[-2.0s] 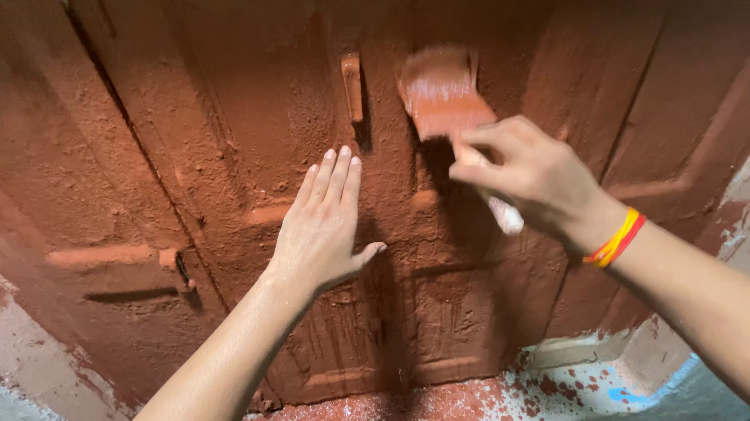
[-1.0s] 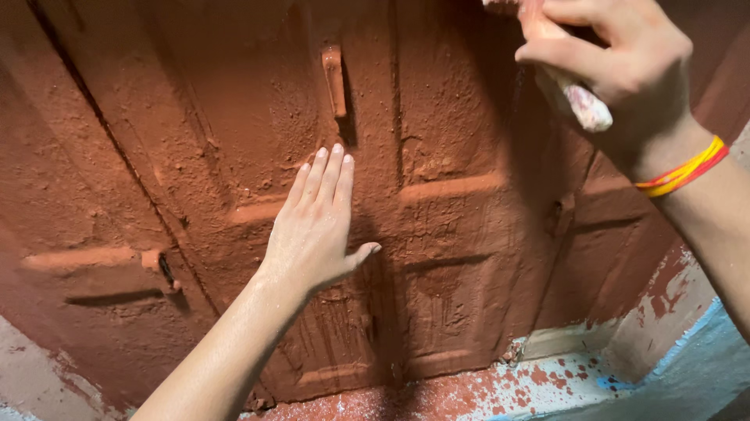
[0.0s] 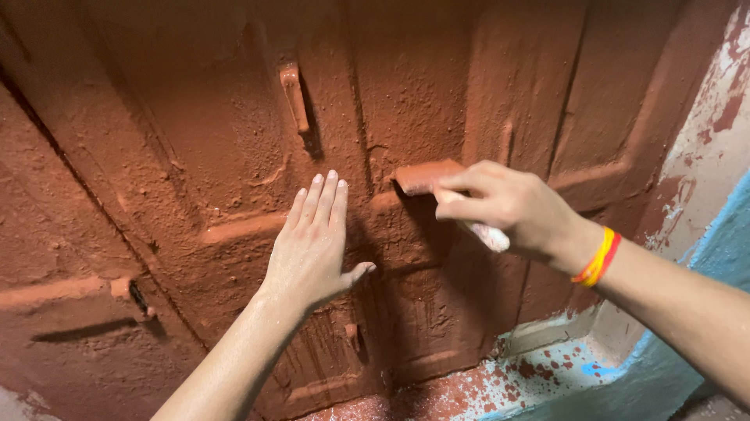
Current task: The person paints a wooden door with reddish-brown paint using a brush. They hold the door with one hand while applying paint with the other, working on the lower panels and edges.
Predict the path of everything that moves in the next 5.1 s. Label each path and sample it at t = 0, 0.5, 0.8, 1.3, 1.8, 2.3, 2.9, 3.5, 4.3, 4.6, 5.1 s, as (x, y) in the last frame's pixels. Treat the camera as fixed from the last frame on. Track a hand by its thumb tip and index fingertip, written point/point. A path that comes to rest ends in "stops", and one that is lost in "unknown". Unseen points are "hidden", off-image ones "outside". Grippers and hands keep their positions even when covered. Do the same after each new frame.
paintbrush with white handle: (449, 196) (439, 133) (424, 267) (425, 204) (436, 49) (415, 177) (451, 158) (471, 97) (419, 206) (396, 179) (392, 73)
left hand: (369, 266)/(339, 178) (354, 274)/(322, 187) (347, 275)/(316, 189) (350, 278)/(322, 192) (354, 265)/(325, 177) (345, 269)/(320, 181) (340, 267)/(309, 179) (341, 266)/(311, 179) (339, 272)/(316, 176) (327, 286)/(301, 193) (344, 279)/(314, 190)
right hand: (467, 217)/(445, 211) (442, 153)/(436, 145) (447, 289)/(422, 282) (448, 224)/(424, 217) (443, 70)/(435, 70) (434, 210)/(418, 205) (472, 175)/(444, 167) (494, 127)/(478, 121) (406, 223)/(408, 215) (390, 188)/(397, 179) (382, 82)/(391, 82)

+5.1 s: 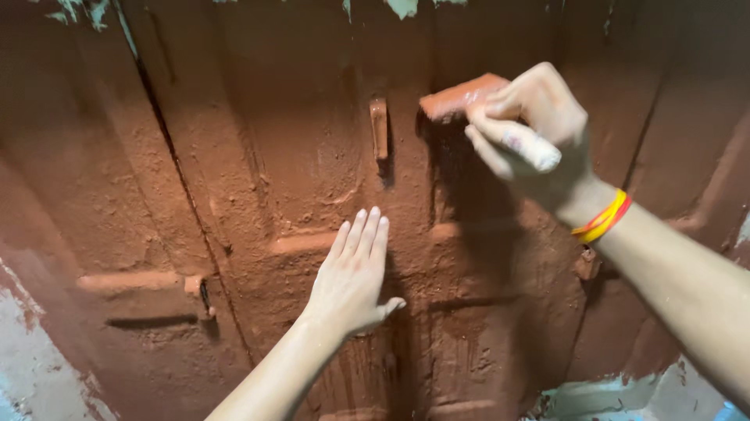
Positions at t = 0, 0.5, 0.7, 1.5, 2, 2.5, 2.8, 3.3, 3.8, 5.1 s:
paintbrush with white handle: (483, 113) (510, 103) (491, 182) (530, 148) (551, 182) (467, 221) (517, 175) (534, 172) (476, 234) (446, 98)
left hand: (399, 303)/(381, 214) (408, 292)/(388, 203) (411, 289)/(394, 198) (401, 294)/(381, 203) (414, 290)/(401, 199) (411, 299)/(398, 206) (392, 302)/(375, 210) (399, 289)/(381, 198) (402, 283)/(388, 189) (356, 288)/(337, 195)
right hand: (471, 120)/(483, 121) (506, 113)/(504, 109) (499, 215)/(476, 203) (524, 164)/(520, 154) (552, 214)/(544, 199) (458, 231)/(463, 222) (510, 193)/(513, 179) (527, 196)/(520, 190) (482, 262)/(470, 256) (438, 103)/(438, 105)

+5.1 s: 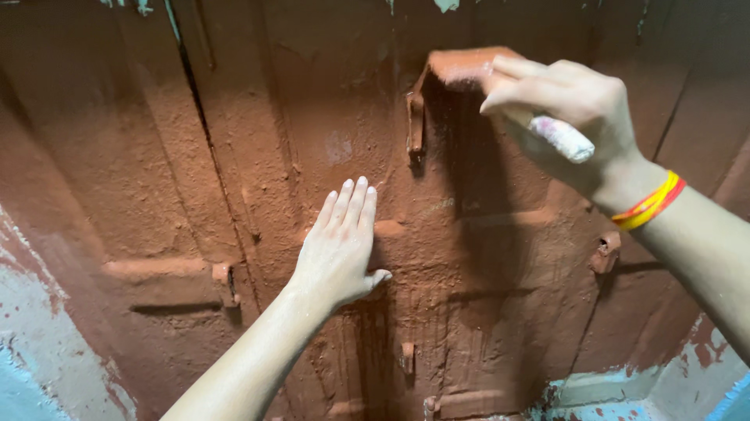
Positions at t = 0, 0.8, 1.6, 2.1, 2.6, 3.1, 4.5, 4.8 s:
paintbrush with white handle: (498, 91) (462, 248) (513, 72) (474, 195) (429, 246) (390, 95) (292, 135) (261, 138)
left hand: (385, 277)/(370, 186) (388, 281)/(368, 195) (388, 275)/(371, 186) (386, 275)/(368, 188) (372, 286)/(349, 200) (302, 267)/(286, 173) (243, 281)/(211, 187) (209, 273)/(182, 183)
right hand: (488, 96)/(491, 98) (477, 279)/(462, 266) (504, 78)/(505, 79) (486, 225)/(471, 214) (450, 271)/(423, 260) (388, 102)/(385, 101) (297, 155)/(281, 145) (264, 155)/(245, 150)

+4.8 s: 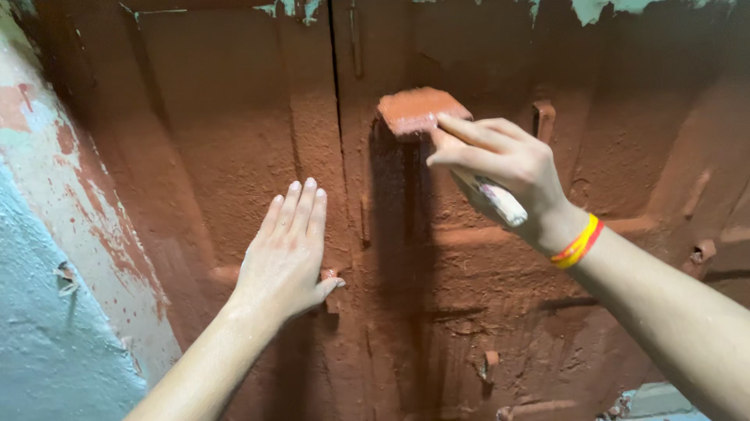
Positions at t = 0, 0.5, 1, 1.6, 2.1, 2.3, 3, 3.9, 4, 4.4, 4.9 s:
paintbrush with white handle: (448, 143) (416, 252) (428, 220) (450, 192) (473, 242) (504, 195) (513, 239) (464, 262) (459, 268) (467, 238) (497, 159)
left hand: (335, 278)/(318, 188) (345, 293)/(340, 201) (344, 309)/(338, 212) (370, 291)/(359, 192) (394, 294)/(381, 199) (399, 293)/(385, 196) (411, 285)/(400, 189) (376, 297)/(358, 202) (377, 296)/(360, 202) (388, 298)/(372, 203) (389, 298)/(375, 204)
right hand: (441, 160)/(434, 154) (427, 285)/(413, 274) (432, 233)/(420, 222) (454, 218)/(447, 210) (493, 264)/(474, 246) (509, 208)/(496, 197) (533, 265)/(509, 248) (456, 275)/(463, 263) (451, 281)/(459, 272) (456, 254)/(453, 241) (488, 167)/(486, 148)

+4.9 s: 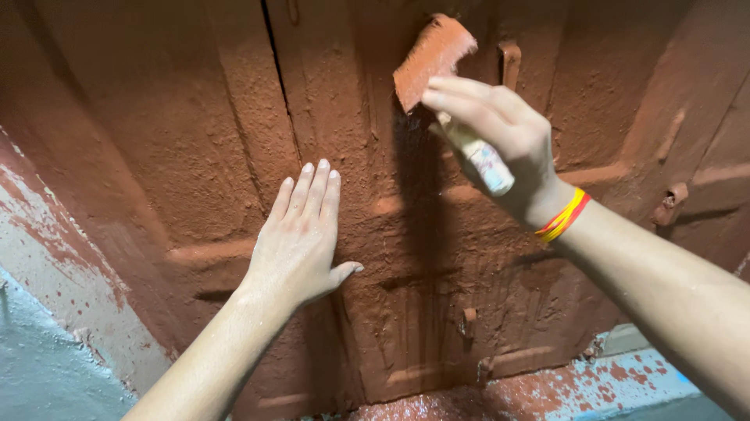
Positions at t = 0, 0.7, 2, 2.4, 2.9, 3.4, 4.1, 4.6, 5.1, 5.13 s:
paintbrush with white handle: (450, 108) (460, 183) (436, 152) (434, 226) (469, 113) (449, 219) (387, 245) (383, 200) (417, 166) (420, 160)
left hand: (355, 267)/(331, 169) (374, 262)/(353, 162) (363, 251)/(337, 155) (362, 254)/(333, 162) (368, 254)/(340, 154) (365, 263)/(340, 167) (333, 283)/(303, 188) (326, 290)/(291, 199) (332, 278)/(301, 185) (333, 278)/(301, 185)
right hand: (441, 119)/(436, 96) (450, 195)/(447, 177) (438, 172)/(420, 156) (446, 244)/(421, 235) (466, 128)/(454, 120) (463, 245)/(442, 233) (377, 263)/(382, 243) (372, 206)/(384, 192) (411, 171)/(413, 160) (412, 168)/(413, 158)

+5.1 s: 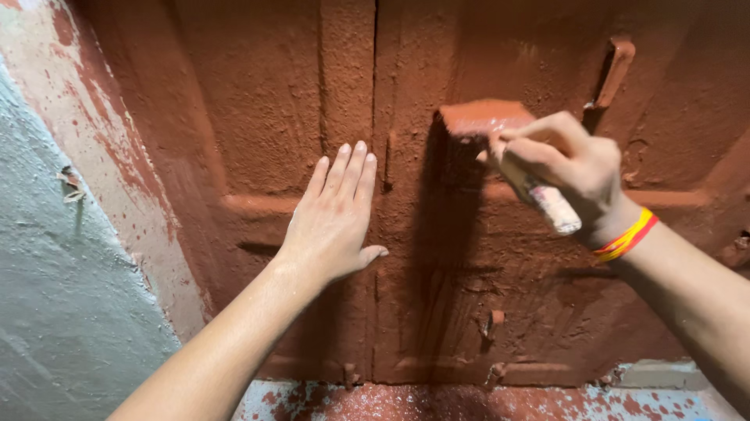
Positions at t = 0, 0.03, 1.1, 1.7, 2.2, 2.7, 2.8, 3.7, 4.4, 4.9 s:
paintbrush with white handle: (504, 152) (509, 147) (425, 275) (413, 200) (416, 276) (439, 225) (432, 253) (403, 273) (411, 313) (406, 284)
left hand: (380, 252)/(369, 153) (382, 252)/(370, 153) (347, 271)/(334, 183) (310, 263)/(293, 174) (316, 292)/(304, 201) (334, 323)/(313, 235) (331, 332)/(311, 247) (330, 306)/(320, 231) (321, 303)/(312, 225) (325, 307)/(315, 232)
right hand: (495, 156)/(503, 146) (497, 154)/(504, 143) (433, 296)/(414, 279) (410, 227)/(402, 206) (412, 283)/(406, 271) (428, 269)/(436, 240) (416, 286)/(422, 261) (405, 292)/(404, 277) (420, 338)/(414, 328) (409, 311)/(409, 296)

